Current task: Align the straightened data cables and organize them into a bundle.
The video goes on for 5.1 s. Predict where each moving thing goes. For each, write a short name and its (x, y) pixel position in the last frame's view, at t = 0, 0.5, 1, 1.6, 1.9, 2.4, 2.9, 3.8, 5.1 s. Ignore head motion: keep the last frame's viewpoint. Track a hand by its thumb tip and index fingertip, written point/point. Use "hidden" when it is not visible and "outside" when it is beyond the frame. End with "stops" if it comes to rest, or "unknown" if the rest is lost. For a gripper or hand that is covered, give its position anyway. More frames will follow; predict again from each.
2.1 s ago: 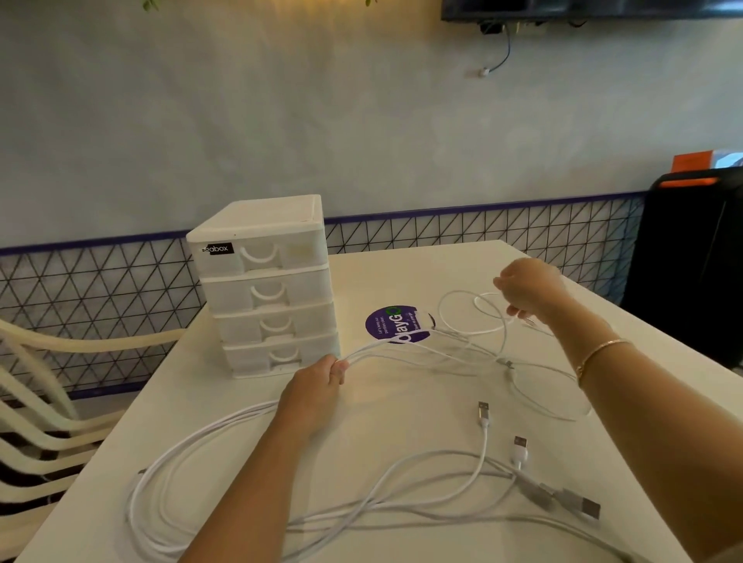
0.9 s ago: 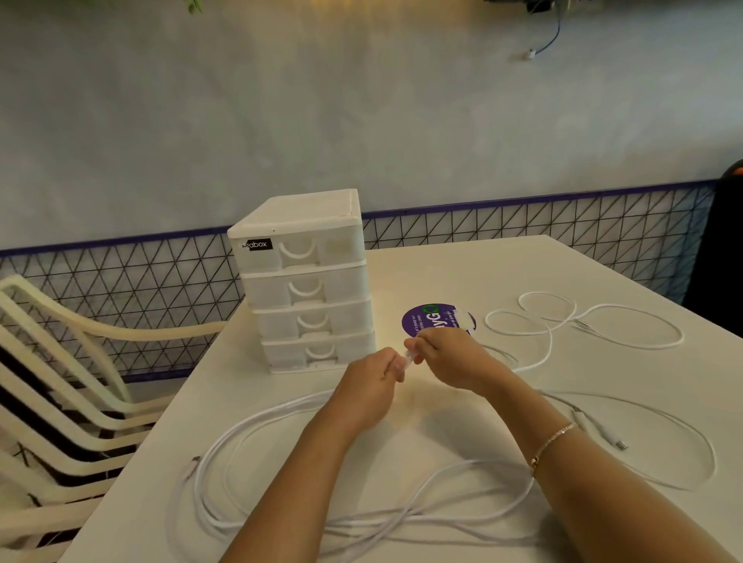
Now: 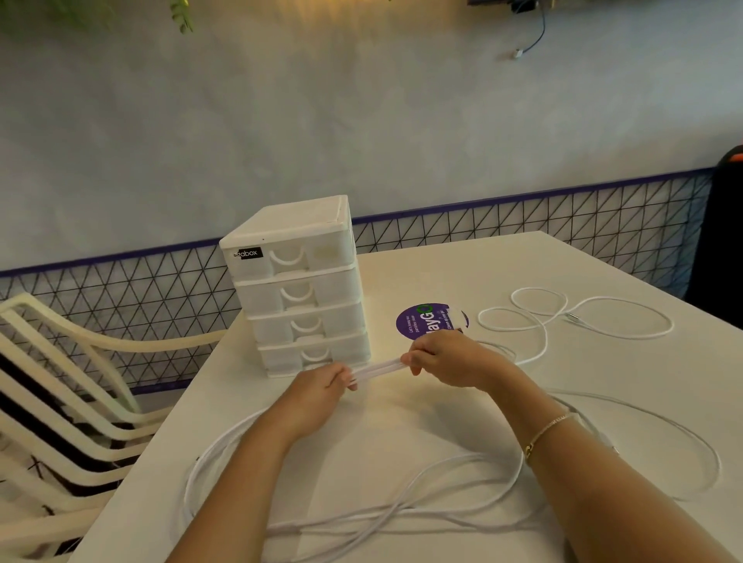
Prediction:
bundle of white data cables: (376, 370) (381, 369) (397, 372) (400, 374) (402, 369) (419, 361) (410, 361) (403, 367) (404, 355)
left hand: (346, 368)/(354, 388) (356, 365)/(353, 386) (375, 354)/(379, 368) (380, 360)/(384, 375) (393, 357)/(391, 372) (399, 358)/(400, 387) (390, 351)/(395, 378) (392, 354)/(398, 378) (393, 354)/(389, 380)
right hand: (406, 350)/(410, 371) (404, 347)/(407, 363) (414, 383)/(414, 393) (420, 383)/(429, 388) (410, 368)/(413, 376) (467, 337)/(461, 337) (429, 344)/(434, 340) (412, 357)/(412, 372) (418, 334)/(415, 351)

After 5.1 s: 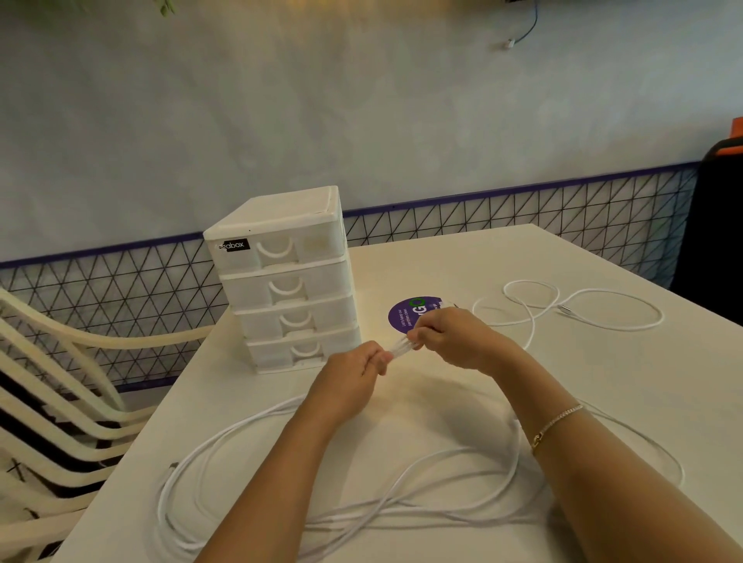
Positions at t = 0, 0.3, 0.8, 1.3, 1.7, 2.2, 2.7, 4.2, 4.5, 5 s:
bundle of white data cables: (397, 349) (401, 354) (393, 342) (376, 358) (372, 360) (386, 355) (381, 362) (384, 359) (387, 359) (387, 364)
left hand: (385, 348)/(382, 375) (363, 354)/(362, 377) (354, 350)/(355, 375) (358, 352)/(357, 375) (359, 351)/(359, 374) (360, 348)/(361, 369) (368, 353)/(369, 374) (368, 348)/(366, 372) (367, 348)/(370, 363) (363, 352)/(366, 372)
right hand: (411, 328)/(407, 345) (457, 354)/(452, 351) (574, 255)/(560, 268) (563, 316)/(547, 266) (386, 348)/(392, 362) (416, 347)/(415, 362) (392, 354)/(389, 368) (405, 362)/(392, 364) (406, 351)/(407, 373) (409, 360)/(407, 375)

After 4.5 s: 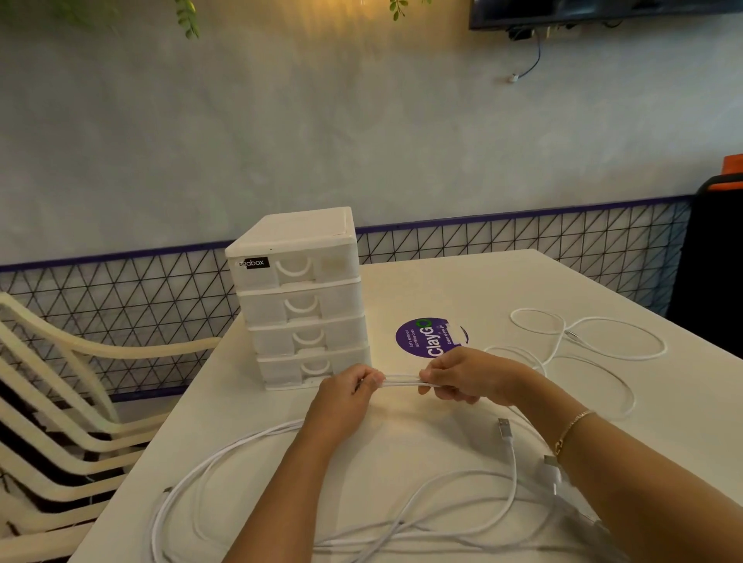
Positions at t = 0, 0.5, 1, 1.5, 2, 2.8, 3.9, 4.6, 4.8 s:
bundle of white data cables: (398, 381) (398, 386) (415, 373) (441, 369) (424, 376) (431, 367) (383, 382) (458, 359) (462, 366)
left hand: (378, 368)/(382, 384) (374, 373)/(378, 393) (413, 361)/(415, 381) (415, 367)/(416, 392) (410, 363)/(411, 381) (424, 364)/(422, 384) (328, 385)/(340, 391) (437, 353)/(438, 375) (437, 358)/(438, 379)
right hand: (417, 373)/(418, 395) (420, 382)/(418, 397) (416, 368)/(417, 375) (513, 355)/(507, 359) (432, 370)/(435, 387) (446, 344)/(445, 356) (456, 341)/(459, 352) (487, 350)/(481, 358) (535, 370)/(520, 366)

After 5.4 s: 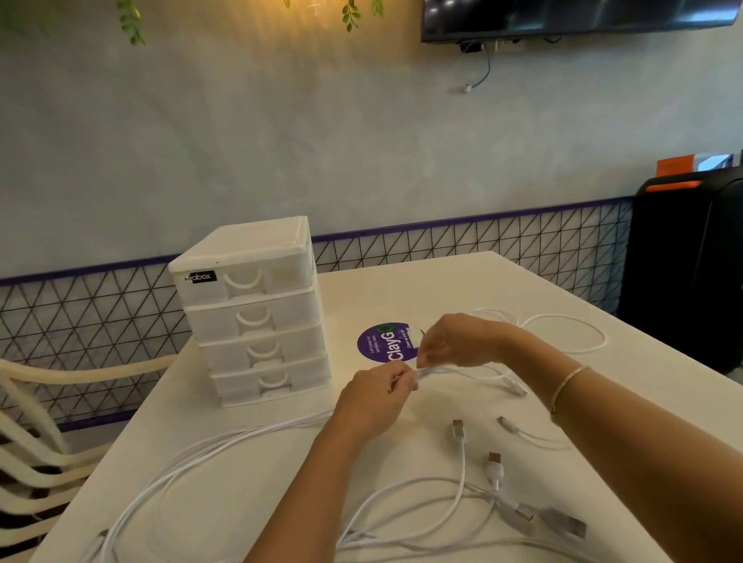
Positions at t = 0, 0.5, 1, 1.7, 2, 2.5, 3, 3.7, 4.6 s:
left hand: (409, 366)/(413, 377) (420, 372)/(419, 381) (411, 371)/(414, 389) (397, 360)/(399, 372) (404, 364)/(408, 376) (392, 358)/(395, 366) (393, 363)/(396, 386) (410, 370)/(406, 393) (414, 358)/(415, 387)
right hand: (415, 361)/(416, 359) (417, 370)/(411, 374) (419, 359)/(430, 372) (417, 369)/(419, 379) (417, 368)/(421, 382) (434, 379)/(435, 387) (429, 367)/(430, 386) (434, 343)/(438, 365) (429, 356)/(427, 370)

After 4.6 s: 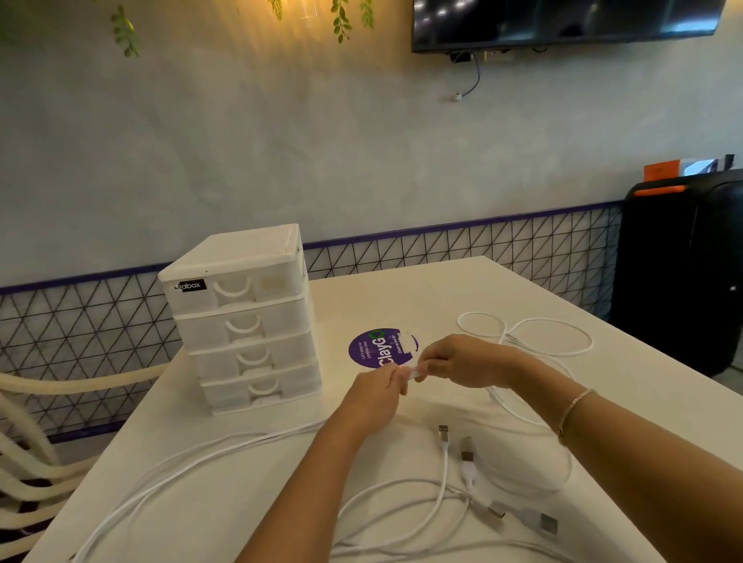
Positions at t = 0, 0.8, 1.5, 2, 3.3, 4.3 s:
bundle of white data cables: (411, 371) (422, 377) (414, 373) (415, 372) (419, 381) (366, 388)
left hand: (402, 363)/(404, 392) (413, 368)/(415, 393) (395, 361)/(400, 375) (397, 359)/(400, 372) (404, 377)/(408, 396) (293, 404)/(306, 416)
right hand: (417, 361)/(415, 375) (429, 371)/(429, 382) (432, 372)/(428, 385) (424, 382)/(429, 389) (435, 360)/(434, 375) (449, 350)/(453, 364)

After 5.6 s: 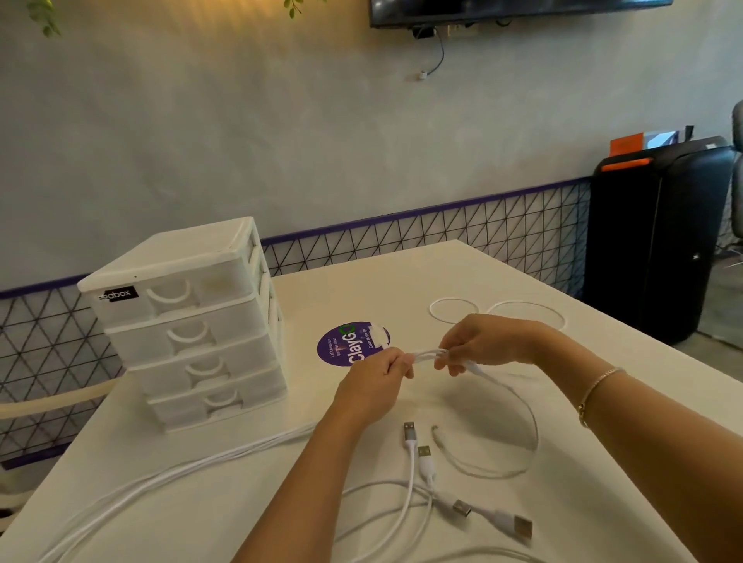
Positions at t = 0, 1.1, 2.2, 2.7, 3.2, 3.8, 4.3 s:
bundle of white data cables: (420, 356) (418, 358) (413, 357) (418, 356) (418, 360) (418, 340) (398, 356)
left hand: (405, 349)/(410, 373) (406, 351)/(413, 371) (401, 349)/(407, 370) (408, 356)/(412, 377) (401, 356)/(414, 372) (401, 322)/(403, 348) (363, 369)/(366, 400)
right hand: (438, 359)/(433, 370) (429, 365)/(427, 372) (428, 355)/(424, 379) (420, 334)/(430, 353) (433, 353)/(448, 371) (418, 340)/(445, 362) (444, 307)/(461, 329)

